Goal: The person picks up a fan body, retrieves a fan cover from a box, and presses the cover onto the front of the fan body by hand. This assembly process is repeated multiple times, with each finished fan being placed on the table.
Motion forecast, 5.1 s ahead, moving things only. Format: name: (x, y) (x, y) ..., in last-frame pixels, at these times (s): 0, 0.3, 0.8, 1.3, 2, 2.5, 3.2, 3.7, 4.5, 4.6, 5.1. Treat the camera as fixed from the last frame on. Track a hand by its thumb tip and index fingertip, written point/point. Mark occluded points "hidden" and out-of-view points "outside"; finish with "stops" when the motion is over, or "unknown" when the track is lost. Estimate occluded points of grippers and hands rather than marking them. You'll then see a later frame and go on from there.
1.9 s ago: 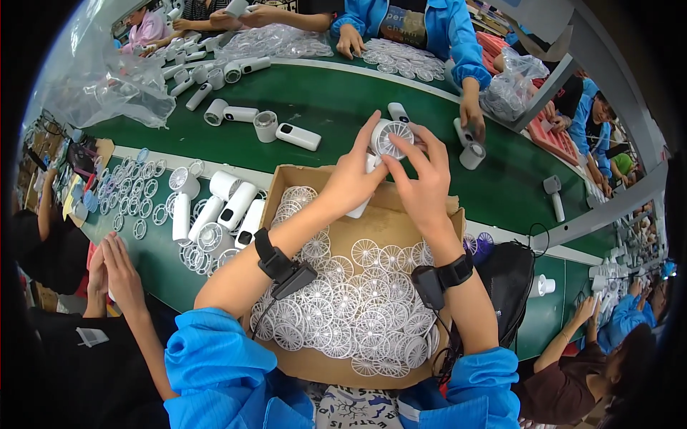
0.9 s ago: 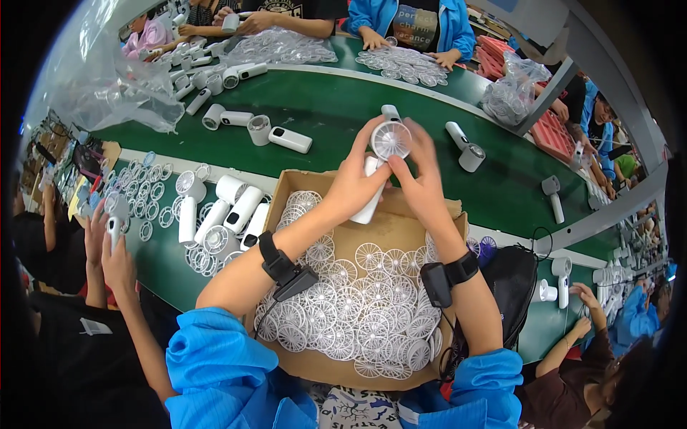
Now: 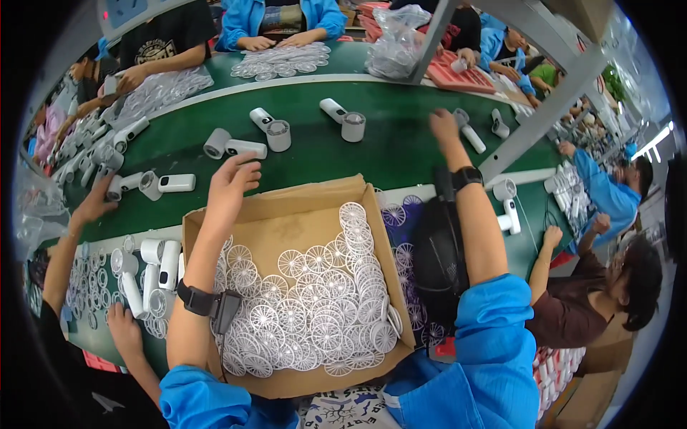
white handheld fan: (468, 130) (458, 125) (455, 127) (165, 228) (202, 173) (223, 171) (247, 174) (265, 177) (274, 177) (278, 179) (239, 171)
round white spoked fan cover: hidden hidden hidden hidden (248, 244) (275, 157) (272, 145) (265, 154) (264, 149) (270, 156) (224, 142)
left hand: (246, 165)/(249, 149) (266, 168)/(275, 157) (271, 164)/(283, 156) (276, 152)/(278, 144) (239, 161)/(205, 143) (261, 165)/(207, 121) (255, 162)/(224, 139) (268, 176)/(245, 133) (259, 161)/(258, 134) (258, 158)/(258, 130) (234, 157)/(213, 145)
right hand: (432, 113)/(434, 110) (468, 140)/(475, 140) (469, 136)/(476, 129) (306, 147)/(299, 147) (254, 252)/(232, 242) (276, 156)/(272, 141) (270, 165)/(270, 139) (270, 174)/(262, 148) (266, 158)/(264, 126) (272, 154)/(268, 131) (286, 135)/(285, 125)

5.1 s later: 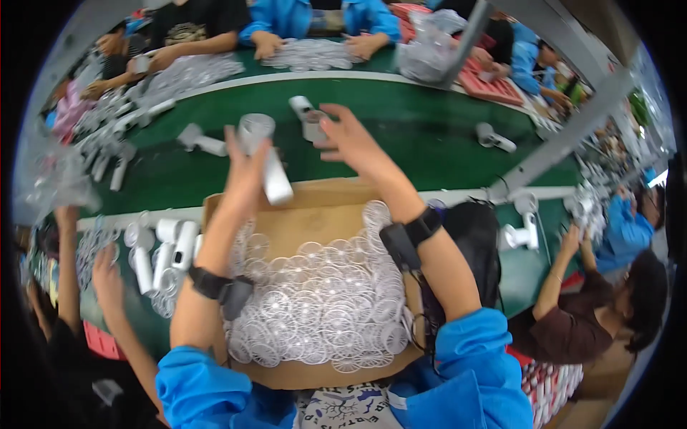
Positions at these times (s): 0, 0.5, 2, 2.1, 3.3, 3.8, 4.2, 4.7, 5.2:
white handheld fan: (265, 157) (205, 154) stops
white handheld fan: (495, 137) (491, 136) (219, 172) (220, 171) (234, 154) (234, 151) (274, 168) (274, 173) (276, 167)
round white spoked fan cover: hidden hidden hidden hidden (299, 137) (288, 139) (277, 138) (279, 141) (269, 137)
left hand: (267, 141)/(244, 128) (301, 160)/(303, 150) (268, 127)/(230, 113) (269, 127)/(231, 113) (280, 142)/(230, 105) (270, 138)/(218, 102) (291, 153)/(258, 119) (293, 160)/(262, 119) (265, 141)/(253, 114)
right hand: (321, 124)/(320, 114) (493, 143)/(500, 136) (276, 284)/(261, 264) (283, 287)/(265, 265) (298, 140)/(292, 131) (304, 132)/(282, 133) (282, 159)/(279, 133) (282, 163)/(280, 136) (272, 145)/(269, 116)

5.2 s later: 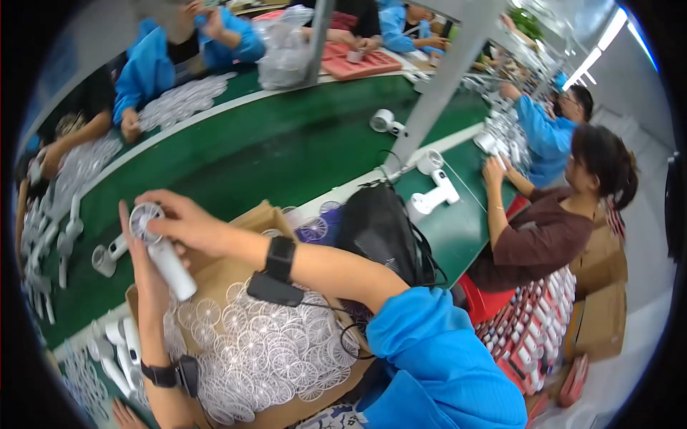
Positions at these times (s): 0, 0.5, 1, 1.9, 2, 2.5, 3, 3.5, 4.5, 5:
white handheld fan: (160, 248) (154, 243) (139, 228) stops
white handheld fan: (388, 123) (388, 123) (391, 127) (166, 203) (126, 244) (140, 243) (139, 243) (146, 236) (182, 234) (192, 232)
round white spoked fan cover: hidden hidden hidden hidden hidden hidden (198, 276) (183, 205) (164, 217) (166, 217)
left hand: (142, 229)/(129, 204) (149, 222)/(133, 209) (205, 255)/(202, 233) (178, 222)/(185, 210) (150, 222)/(160, 211) (161, 217)/(132, 203) (152, 218)/(121, 213) (165, 224)/(113, 202) (181, 234)/(143, 200) (186, 233)/(150, 200)
right hand: (150, 228)/(141, 199) (169, 191)/(170, 177) (370, 129)/(383, 122) (198, 191)/(196, 186) (175, 259)/(167, 250) (222, 315)/(200, 306) (199, 270)/(189, 255) (185, 208)/(179, 190) (178, 235)/(161, 217) (182, 233)/(165, 219)

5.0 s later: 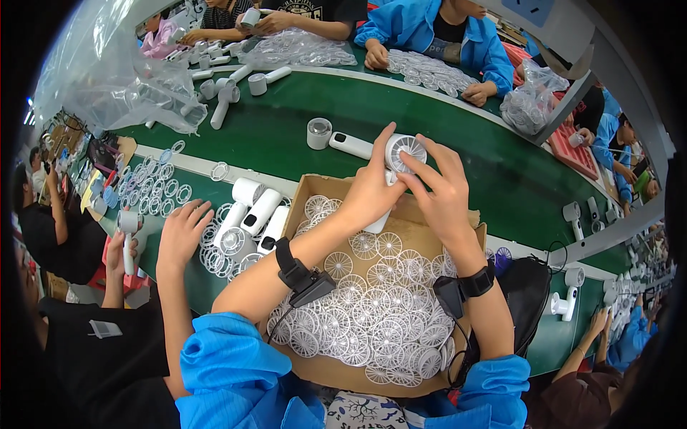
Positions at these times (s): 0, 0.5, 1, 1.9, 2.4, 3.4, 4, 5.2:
white handheld fan: (392, 179) (392, 182) (378, 164) (317, 154) stops
white handheld fan: (574, 220) (574, 220) (574, 220) (590, 217) (566, 193) (372, 159) (371, 163) (378, 152)
round white spoked fan cover: (407, 154) (422, 152) (385, 126) hidden hidden hidden hidden (282, 142)
round white spoked fan cover: hidden hidden hidden hidden hidden hidden (379, 240) (420, 157)
left hand: (406, 180)/(390, 128) (417, 171)/(410, 121) (407, 146)/(389, 123) (400, 227)/(412, 224) (420, 231)/(419, 232) (397, 146)/(387, 137) (392, 156)/(367, 123) (405, 159)/(368, 98)
right hand: (407, 178)/(408, 156) (426, 161)/(428, 129) (435, 145)/(429, 137) (559, 215)/(560, 209) (567, 204)/(570, 199) (355, 272)/(345, 258) (365, 283)/(355, 263) (415, 167)/(425, 146)

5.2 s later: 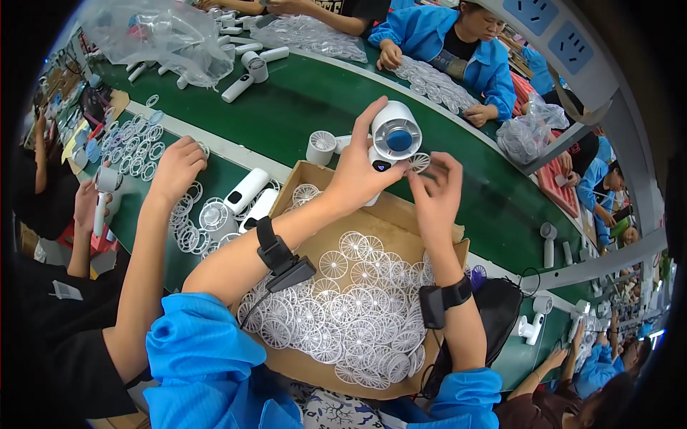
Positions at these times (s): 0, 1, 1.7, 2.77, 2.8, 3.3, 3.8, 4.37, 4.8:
white handheld fan: (386, 150) (417, 182) (425, 181) (419, 183) (419, 183) (399, 163) (345, 107) stops
white handheld fan: hidden (559, 242) (559, 242) (559, 242) (559, 242) (559, 242) (559, 242) (553, 226) (332, 162)
round white spoked fan cover: (419, 163) (427, 160) (429, 162) (427, 166) (423, 164) (369, 123) hidden hidden hidden
left hand: (405, 163)/(384, 97) (394, 145)/(403, 184) (391, 144)/(408, 193) (411, 157)/(416, 171) (411, 157)/(414, 162) (388, 155)/(365, 127) (396, 198)/(400, 194) (410, 206)/(412, 204) (400, 144)/(397, 140)
right hand: (412, 172)/(425, 154) (415, 178)/(431, 154) (418, 180)/(431, 158) (425, 168)/(432, 143) (424, 166)/(431, 142) (435, 157)/(433, 146) (524, 229)/(526, 232) (534, 221)/(533, 224) (409, 235)/(401, 218)

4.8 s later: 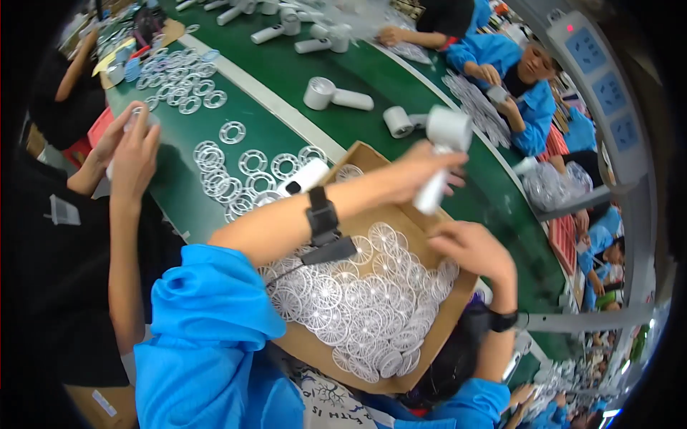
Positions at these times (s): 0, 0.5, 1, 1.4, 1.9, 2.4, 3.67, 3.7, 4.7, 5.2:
white handheld fan: (442, 157) (452, 170) (468, 169) (462, 162) (458, 196) (450, 196) (416, 138) stops
white handheld fan: hidden hidden hidden hidden (559, 306) (559, 306) (559, 306) (559, 306) (544, 303) (544, 301)
round white spoked fan cover: hidden (395, 236) (478, 185) (478, 178) (479, 181) (476, 181) hidden hidden hidden hidden
left hand: (464, 161)/(459, 156) (467, 164)/(439, 120) (474, 183)/(461, 112) (474, 177)/(458, 97) (461, 198)/(472, 146) (459, 198)/(469, 148) (437, 158)/(443, 158) (440, 169)/(447, 167) (435, 229)/(446, 218) (438, 231)/(449, 219)
right hand: (443, 245)/(438, 228) (391, 248)/(385, 217) (482, 188)/(491, 174) (468, 191)/(483, 175) (461, 195)/(481, 179) (460, 195)/(479, 178) (516, 220)/(517, 216) (522, 235)/(525, 233) (537, 304)/(537, 313) (536, 305)/(541, 315)

